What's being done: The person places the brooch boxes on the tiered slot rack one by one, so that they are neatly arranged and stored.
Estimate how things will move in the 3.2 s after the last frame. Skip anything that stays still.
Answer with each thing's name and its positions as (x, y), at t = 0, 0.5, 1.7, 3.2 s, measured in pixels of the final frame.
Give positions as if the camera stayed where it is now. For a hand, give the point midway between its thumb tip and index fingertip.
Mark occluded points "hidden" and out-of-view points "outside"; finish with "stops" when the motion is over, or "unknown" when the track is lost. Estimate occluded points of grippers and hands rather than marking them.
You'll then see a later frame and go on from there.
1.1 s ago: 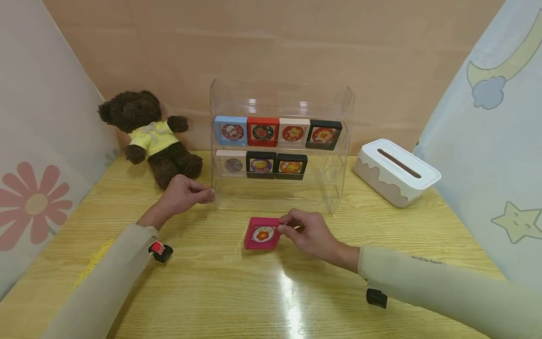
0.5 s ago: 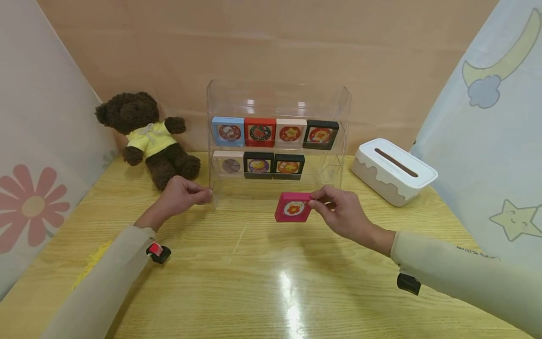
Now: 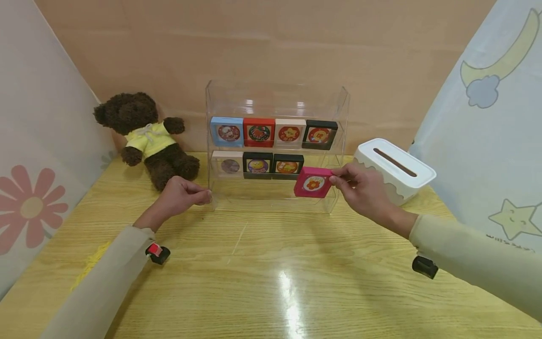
magenta brooch box: (313, 183) (326, 161) (319, 158) (315, 169)
right hand: (337, 179) (353, 155) (339, 151) (333, 162)

